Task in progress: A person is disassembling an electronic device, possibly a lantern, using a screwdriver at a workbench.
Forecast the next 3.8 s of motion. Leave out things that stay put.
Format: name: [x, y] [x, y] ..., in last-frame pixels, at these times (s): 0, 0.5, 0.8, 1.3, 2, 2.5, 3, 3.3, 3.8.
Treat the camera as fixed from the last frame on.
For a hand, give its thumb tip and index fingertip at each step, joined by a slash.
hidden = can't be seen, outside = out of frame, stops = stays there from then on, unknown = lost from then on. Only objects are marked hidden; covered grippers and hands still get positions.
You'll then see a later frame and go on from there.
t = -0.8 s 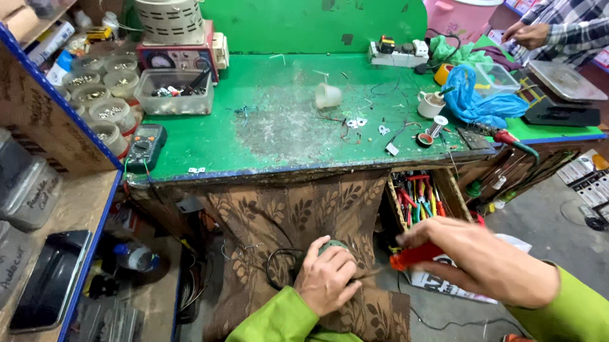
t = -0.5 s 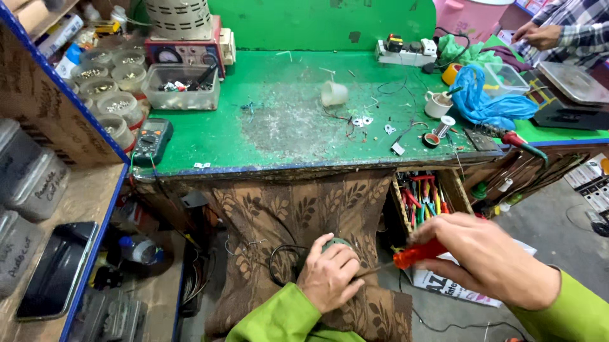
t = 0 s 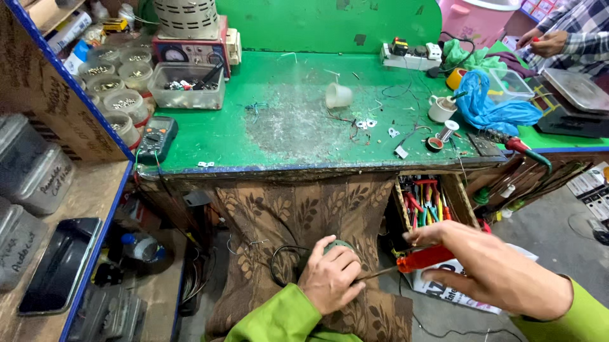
red-handled screwdriver: [411, 262] [409, 262] [408, 255] [402, 256] [442, 270] [480, 279] [467, 239] [443, 224] [409, 207]
green cylindrical device with white cap: [338, 256] [338, 255] [338, 254] [336, 253] [321, 258] [288, 237] [280, 226] [283, 238] [291, 274]
left hand: [365, 285]/[354, 273] [363, 283]/[354, 270] [363, 281]/[354, 270] [360, 281]/[350, 268] [336, 287]/[340, 233] [281, 243]/[265, 205] [243, 232]/[277, 224] [246, 243]/[279, 235] [260, 262]/[286, 252]
right hand: [425, 279]/[409, 241] [412, 272]/[445, 248] [417, 263]/[413, 237] [408, 270]/[413, 231] [445, 285]/[473, 246] [478, 280]/[504, 258] [460, 242]/[478, 234] [446, 240]/[443, 232] [411, 235]/[407, 223]

